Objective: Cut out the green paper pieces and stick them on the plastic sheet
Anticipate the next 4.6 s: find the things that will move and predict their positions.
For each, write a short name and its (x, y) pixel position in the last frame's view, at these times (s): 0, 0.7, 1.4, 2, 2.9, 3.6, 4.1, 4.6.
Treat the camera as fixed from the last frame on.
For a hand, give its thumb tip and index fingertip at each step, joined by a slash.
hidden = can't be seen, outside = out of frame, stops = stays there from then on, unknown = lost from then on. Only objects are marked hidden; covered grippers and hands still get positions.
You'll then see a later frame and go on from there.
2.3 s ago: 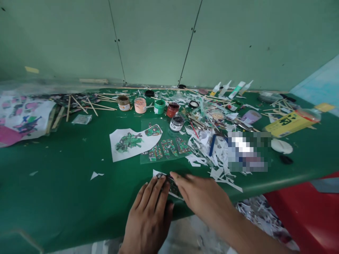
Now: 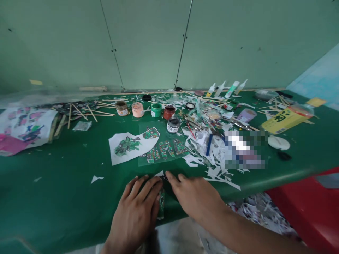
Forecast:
green patterned paper piece: (160, 198) (165, 201) (166, 196) (167, 198) (158, 186) (160, 185) (161, 188) (162, 190)
small dark red craft knife: (166, 180) (167, 181) (168, 182) (168, 182) (168, 180) hidden hidden (175, 180)
left hand: (157, 193)/(164, 183) (160, 195)/(164, 183) (164, 194)/(163, 182) (163, 193)/(163, 183) (147, 194)/(161, 188) (146, 195)/(163, 185) (149, 198)/(162, 188) (158, 199)/(167, 187)
right hand: (183, 187)/(167, 173) (183, 189)/(171, 175) (177, 186)/(167, 172) (181, 195)/(167, 174) (175, 183)/(164, 173) (179, 188)/(166, 173) (184, 195)/(169, 176) (185, 185)/(174, 173)

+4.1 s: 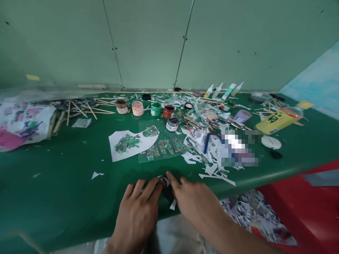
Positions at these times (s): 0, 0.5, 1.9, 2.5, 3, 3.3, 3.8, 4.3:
small dark red craft knife: hidden (174, 176) hidden hidden (171, 163) (173, 176) hidden hidden
left hand: (149, 194)/(162, 184) (158, 194)/(166, 183) (157, 197)/(167, 183) (157, 197)/(166, 183) (154, 199)/(168, 186) (156, 199)/(168, 186) (159, 198)/(168, 185) (159, 197)/(168, 186)
right hand: (183, 191)/(168, 173) (183, 181)/(173, 170) (183, 188)/(167, 173) (190, 195)/(174, 177) (171, 171)/(170, 161) (179, 181)/(170, 171) (180, 187)/(170, 176) (180, 187)/(169, 175)

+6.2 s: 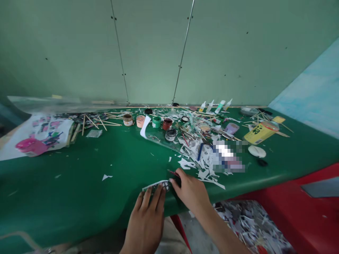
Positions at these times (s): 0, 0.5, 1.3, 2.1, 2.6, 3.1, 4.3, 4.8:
small dark red craft knife: (175, 177) (173, 180) (165, 180) (166, 182) (168, 182) (171, 184) (177, 178) (177, 180)
right hand: (175, 180)/(176, 177) (177, 182)/(169, 177) (168, 182)/(162, 178) (173, 183)/(167, 179) (176, 186)/(167, 178) (181, 189)/(170, 179) (176, 185)/(173, 175) (175, 187)/(173, 177)

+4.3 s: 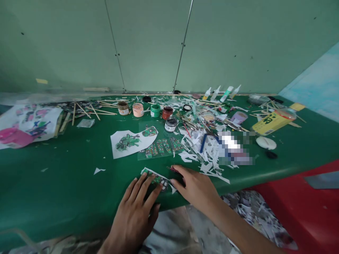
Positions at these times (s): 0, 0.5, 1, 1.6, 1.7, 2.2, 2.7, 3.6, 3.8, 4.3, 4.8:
green patterned paper piece: (158, 181) (157, 180) (157, 180) (157, 177) (157, 176) (156, 176) (156, 176) (150, 171) (149, 170) (150, 171) (153, 175)
small dark red craft knife: (176, 172) (175, 174) (176, 173) (180, 171) (177, 173) (171, 177) (171, 178) (154, 169) (154, 170) (154, 170) hidden
left hand: (157, 199)/(162, 186) (155, 198)/(165, 187) (155, 198)/(165, 187) (164, 194)/(168, 181) (165, 192)/(169, 180) (165, 192)/(168, 177) (164, 192)/(167, 178) (158, 194)/(162, 180) (157, 194)/(158, 178) (153, 194)/(157, 176) (155, 196)/(153, 175)
right hand: (175, 179)/(171, 168) (173, 182)/(171, 171) (174, 181)/(171, 170) (181, 174)/(174, 166) (182, 176)/(173, 169) (181, 183)/(171, 172) (184, 189)/(172, 173) (163, 173)/(152, 165) (162, 174)/(151, 164) (162, 175)/(151, 165) (169, 179)/(153, 165)

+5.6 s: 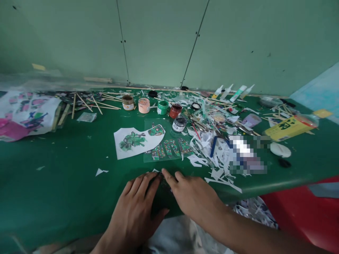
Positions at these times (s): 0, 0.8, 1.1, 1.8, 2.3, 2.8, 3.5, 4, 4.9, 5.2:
green patterned paper piece: (163, 183) (164, 182) (165, 182) (167, 184) (168, 184) (168, 185) (162, 188) (160, 191) (161, 187) (161, 187)
long thin white paper strip: hidden hidden hidden hidden hidden hidden (173, 188) (163, 192) stops
left hand: (162, 201)/(161, 180) (162, 200)/(161, 180) (161, 201)/(162, 180) (163, 201)/(162, 179) (163, 201)/(165, 180) (163, 201)/(166, 180) (161, 202)/(164, 183) (165, 210)/(162, 192) (163, 201)/(161, 193) (163, 200)/(162, 191)
right hand: (178, 187)/(163, 170) (183, 191)/(165, 172) (184, 192)/(166, 172) (189, 194)/(169, 174) (194, 196)/(172, 176) (200, 202)/(176, 179) (201, 195)/(185, 181) (178, 177)/(168, 168) (176, 181)/(166, 167) (177, 180)/(166, 167)

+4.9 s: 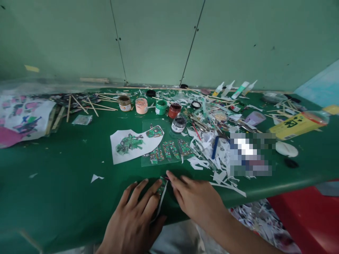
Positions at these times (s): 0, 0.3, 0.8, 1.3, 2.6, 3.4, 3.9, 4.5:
green patterned paper piece: (159, 193) (160, 193) (161, 192) (161, 192) (157, 196) (157, 200) (155, 201) (154, 206)
small dark red craft knife: (167, 178) (167, 178) hidden hidden (175, 166) (183, 174) (173, 189) (218, 195)
long thin white paper strip: (162, 198) (162, 197) (162, 196) hidden (172, 196) (184, 204) hidden hidden
left hand: (161, 209)/(160, 199) (162, 208)/(161, 197) (164, 207)/(161, 198) (161, 210)/(166, 187) (154, 202)/(162, 195) (150, 200)/(156, 203) (153, 215)/(158, 206) (140, 217)/(156, 215)
right hand: (176, 185)/(166, 171) (176, 185)/(166, 171) (183, 193)/(166, 174) (187, 197)/(168, 175) (180, 171)/(177, 165) (190, 181)/(179, 171) (182, 193)/(169, 176) (211, 193)/(211, 194)

